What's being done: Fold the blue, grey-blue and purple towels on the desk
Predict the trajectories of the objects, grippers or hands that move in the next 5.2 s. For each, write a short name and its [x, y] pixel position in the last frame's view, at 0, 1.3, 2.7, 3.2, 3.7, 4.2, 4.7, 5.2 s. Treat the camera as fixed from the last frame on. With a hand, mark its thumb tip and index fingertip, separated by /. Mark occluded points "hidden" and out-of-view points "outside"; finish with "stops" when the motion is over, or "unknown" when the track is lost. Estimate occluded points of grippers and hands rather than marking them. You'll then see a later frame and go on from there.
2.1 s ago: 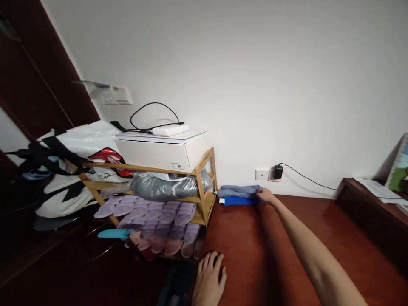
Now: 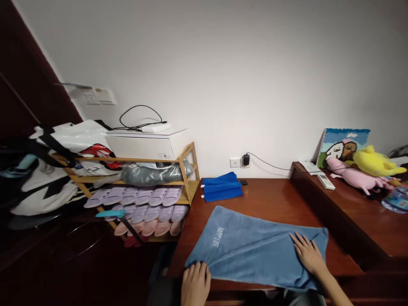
grey-blue towel: [258, 251] [251, 249] [254, 242] [252, 240] [251, 237] [246, 234] [251, 237] [249, 237]
left hand: [205, 269]/[208, 268] [206, 226]/[205, 217] [200, 228]/[199, 218] [204, 218]/[206, 209] [215, 215]/[216, 206] [210, 214]/[210, 207] [215, 213]/[215, 206] [203, 215]/[200, 207]
right hand: [295, 247]/[288, 236] [287, 238]/[287, 228] [317, 259]/[314, 246] [271, 227]/[269, 218] [249, 216]/[249, 208] [280, 217]/[280, 210] [268, 215]/[266, 208] [284, 218]/[284, 210]

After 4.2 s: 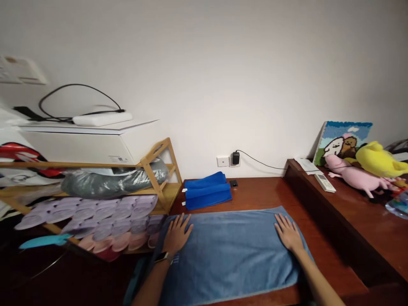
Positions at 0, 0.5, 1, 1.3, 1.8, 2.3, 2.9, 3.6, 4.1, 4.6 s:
grey-blue towel: [234, 251] [239, 255] [237, 254] [235, 261] [240, 260] [244, 262] [238, 256] [237, 258] [238, 254] [236, 252]
left hand: [193, 226]/[192, 216] [197, 226]/[198, 215] [183, 228]/[180, 217] [185, 230]/[182, 219] [202, 225]/[201, 215] [185, 231]/[183, 220] [212, 235]/[213, 223] [190, 227]/[190, 216] [188, 223]/[185, 214] [198, 251]/[198, 237]
right hand: [274, 226]/[273, 216] [260, 224]/[258, 215] [278, 225]/[278, 215] [280, 226]/[282, 216] [270, 225]/[272, 214] [282, 223]/[289, 215] [244, 236]/[244, 223] [280, 222]/[280, 212] [281, 220]/[286, 212] [264, 250]/[264, 236]

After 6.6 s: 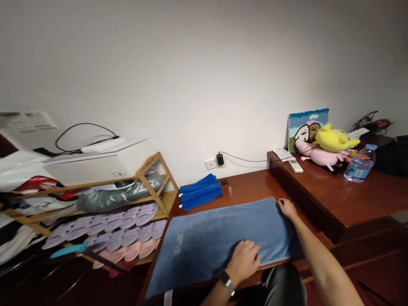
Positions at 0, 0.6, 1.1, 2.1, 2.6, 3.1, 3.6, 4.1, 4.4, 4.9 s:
left hand: [259, 257]/[262, 251] [256, 237]/[260, 229] [178, 234]/[179, 224] [180, 232]/[180, 222] [181, 230]/[181, 221] stops

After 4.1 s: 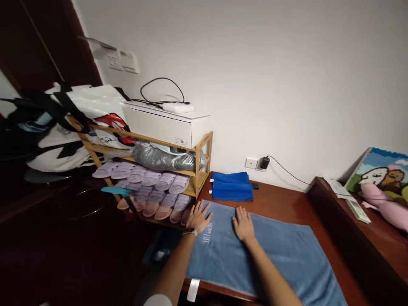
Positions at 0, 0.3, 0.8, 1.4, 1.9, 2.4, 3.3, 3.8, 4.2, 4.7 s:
left hand: [209, 214]/[209, 203] [209, 213]/[209, 203] [208, 211]/[207, 202] [210, 213]/[209, 203] [208, 212]/[207, 202] [208, 213]/[208, 203] [207, 212]/[208, 202] [208, 214]/[209, 203] [209, 218]/[210, 209] [223, 254]/[225, 237]
right hand: [235, 218]/[238, 208] [254, 221]/[257, 212] [313, 235]/[317, 230] [228, 226]/[230, 216] [308, 234]/[310, 227] [300, 229]/[299, 221] [304, 234]/[307, 228] [269, 228]/[271, 218] [264, 239]/[268, 227] [252, 257]/[256, 242]

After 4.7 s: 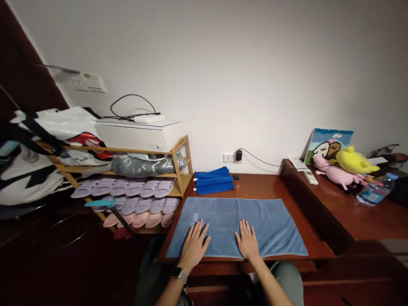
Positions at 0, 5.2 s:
grey-blue towel: [236, 225] [230, 212]
right hand: [234, 232]/[238, 221] [281, 197]/[279, 199]

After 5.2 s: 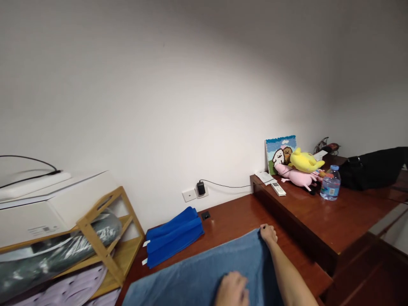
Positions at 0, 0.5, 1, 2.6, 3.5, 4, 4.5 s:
grey-blue towel: [207, 281] [211, 280] outside outside outside outside outside
right hand: [263, 226]/[262, 229] [261, 227]/[262, 230] [242, 225]/[244, 229] [121, 297]/[125, 294] [227, 265]/[228, 255] [227, 230]/[230, 227] [225, 275]/[226, 259]

